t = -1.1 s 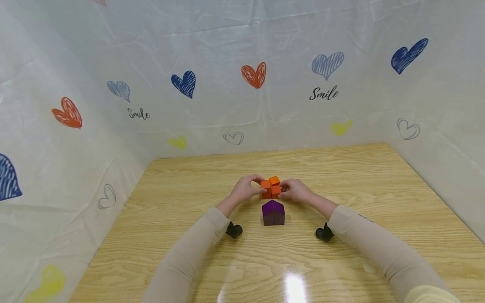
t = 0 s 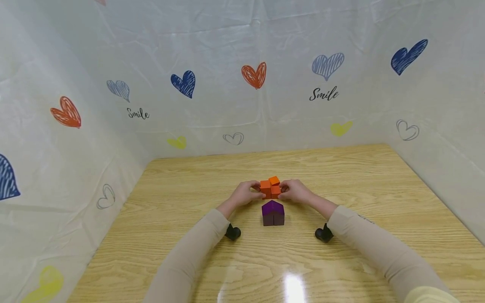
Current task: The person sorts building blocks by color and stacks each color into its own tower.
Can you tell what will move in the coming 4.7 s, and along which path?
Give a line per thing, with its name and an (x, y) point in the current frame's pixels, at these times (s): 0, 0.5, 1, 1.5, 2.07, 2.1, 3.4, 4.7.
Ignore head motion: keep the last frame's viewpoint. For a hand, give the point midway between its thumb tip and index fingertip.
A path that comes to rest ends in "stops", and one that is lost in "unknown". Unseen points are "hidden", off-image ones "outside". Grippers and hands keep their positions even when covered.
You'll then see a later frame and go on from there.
right hand: (278, 193) (281, 182) (274, 181) (274, 179) (274, 182) (274, 183) (276, 187) (276, 191)

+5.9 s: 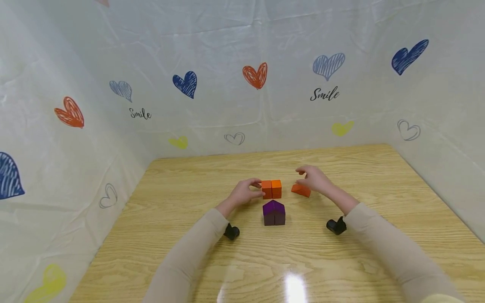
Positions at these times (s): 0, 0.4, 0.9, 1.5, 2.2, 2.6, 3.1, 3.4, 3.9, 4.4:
orange triangular block: (301, 189) (299, 189) (298, 188) (296, 186) (290, 175) (281, 175) (271, 179) stops
right hand: (296, 177) (298, 188) (299, 189) (299, 186) (292, 175) (283, 176) (274, 180) (271, 180) (270, 180) (277, 186)

